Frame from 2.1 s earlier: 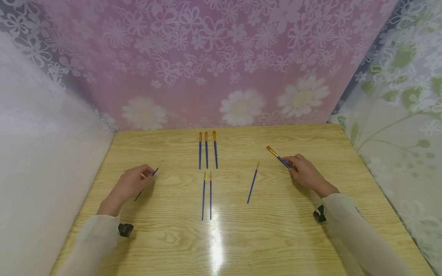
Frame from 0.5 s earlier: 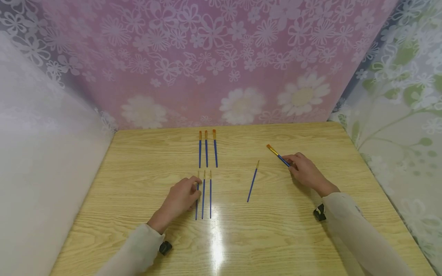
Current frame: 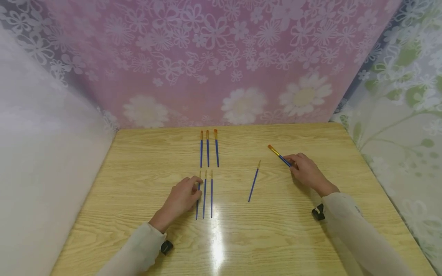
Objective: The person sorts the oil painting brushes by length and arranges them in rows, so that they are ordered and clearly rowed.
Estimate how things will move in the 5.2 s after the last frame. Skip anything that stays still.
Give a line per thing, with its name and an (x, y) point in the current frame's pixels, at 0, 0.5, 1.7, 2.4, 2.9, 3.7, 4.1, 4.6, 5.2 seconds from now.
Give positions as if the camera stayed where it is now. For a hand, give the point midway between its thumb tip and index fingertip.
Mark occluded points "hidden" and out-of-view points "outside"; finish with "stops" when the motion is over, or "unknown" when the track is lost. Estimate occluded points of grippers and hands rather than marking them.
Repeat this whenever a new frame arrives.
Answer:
wide flat blue paintbrush: (282, 159) (283, 158) (251, 146) (234, 146) (228, 147) (225, 147) stops
right hand: (291, 163) (293, 161) (255, 147) (237, 148) (230, 149) (227, 148) (234, 151) (250, 162) (258, 176)

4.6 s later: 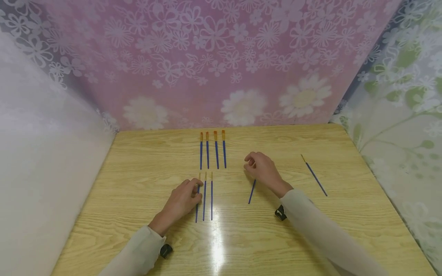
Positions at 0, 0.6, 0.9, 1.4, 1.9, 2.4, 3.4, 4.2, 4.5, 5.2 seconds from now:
thin blue paintbrush: (254, 183) (255, 185) (260, 179) (259, 178) (259, 177) (253, 182) (221, 196) stops
right hand: (250, 164) (258, 177) (261, 177) (263, 178) (265, 176) (254, 176) (223, 187) (220, 190) (225, 187) (256, 176)

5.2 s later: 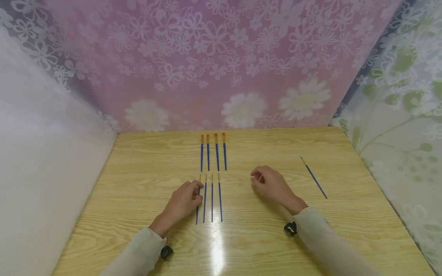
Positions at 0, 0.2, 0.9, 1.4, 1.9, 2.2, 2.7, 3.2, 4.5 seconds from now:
thin blue paintbrush: (314, 178) (314, 178) (314, 178) (314, 178) (312, 172) (310, 173) (304, 173) (277, 180) (238, 197)
right hand: (256, 178) (266, 174) (305, 165) (313, 168) (313, 172) (314, 172) (306, 172) (280, 178) (238, 189)

